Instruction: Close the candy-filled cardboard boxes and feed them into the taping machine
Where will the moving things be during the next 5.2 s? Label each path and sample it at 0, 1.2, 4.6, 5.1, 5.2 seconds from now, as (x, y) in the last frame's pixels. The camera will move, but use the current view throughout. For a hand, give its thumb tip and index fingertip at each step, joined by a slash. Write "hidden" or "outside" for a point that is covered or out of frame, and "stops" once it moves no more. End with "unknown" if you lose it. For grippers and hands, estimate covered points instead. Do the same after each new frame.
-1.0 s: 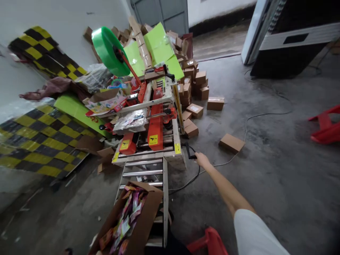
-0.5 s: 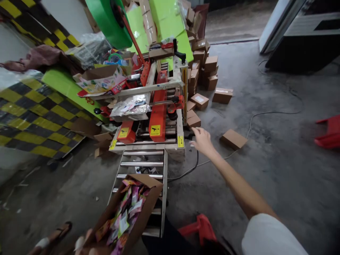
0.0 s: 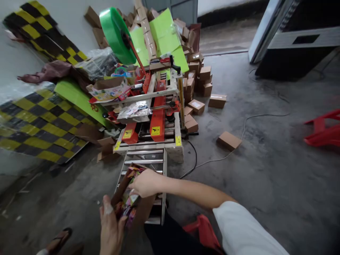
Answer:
left hand: (126, 211)/(111, 197) (132, 194)/(141, 187) (165, 192)/(166, 183) (137, 221)/(129, 207) (140, 214)/(135, 204)
right hand: (131, 195)/(134, 191) (127, 184)/(133, 179) unknown

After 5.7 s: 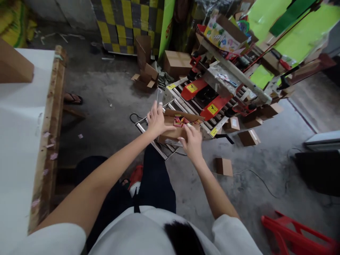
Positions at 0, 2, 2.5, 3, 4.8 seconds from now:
left hand: (176, 127)/(167, 109) (12, 187)/(23, 179) unknown

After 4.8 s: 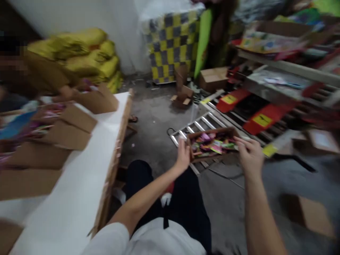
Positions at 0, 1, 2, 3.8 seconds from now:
candy-filled cardboard box: (214, 146) (204, 141) (204, 145) (242, 103)
left hand: (187, 146)/(186, 135) (206, 153)/(213, 149) (209, 149)/(206, 151) (139, 157)/(140, 154)
right hand: (239, 141)/(237, 137) (213, 153)/(212, 134) (213, 161)/(213, 151) (173, 157)/(173, 147)

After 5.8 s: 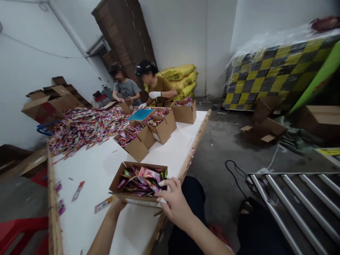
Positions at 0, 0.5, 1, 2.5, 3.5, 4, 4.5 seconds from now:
candy-filled cardboard box: (140, 184) (207, 173) outside outside hidden hidden hidden
candy-filled cardboard box: (132, 145) (132, 145) (132, 145) (132, 145) (132, 145) (135, 156) (139, 174)
candy-filled cardboard box: (143, 134) (143, 134) (143, 134) (143, 134) (143, 134) (143, 134) (154, 153)
right hand: (161, 198)/(154, 195) (246, 188)/(248, 169) outside outside (335, 216)/outside unknown

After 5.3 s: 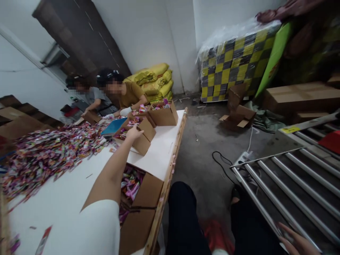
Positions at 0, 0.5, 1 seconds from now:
candy-filled cardboard box: (137, 140) (144, 150) (153, 160)
candy-filled cardboard box: (145, 127) (154, 136) (165, 136)
left hand: (144, 131)/(139, 127) (151, 136)/(150, 139) (152, 144)/(150, 135)

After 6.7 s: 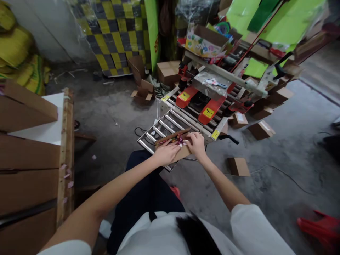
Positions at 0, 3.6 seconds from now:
candy-filled cardboard box: (27, 234) (182, 145)
left hand: (177, 151)/(182, 146) (159, 148)/(154, 137)
right hand: (185, 138)/(188, 136) (201, 148)/(202, 146)

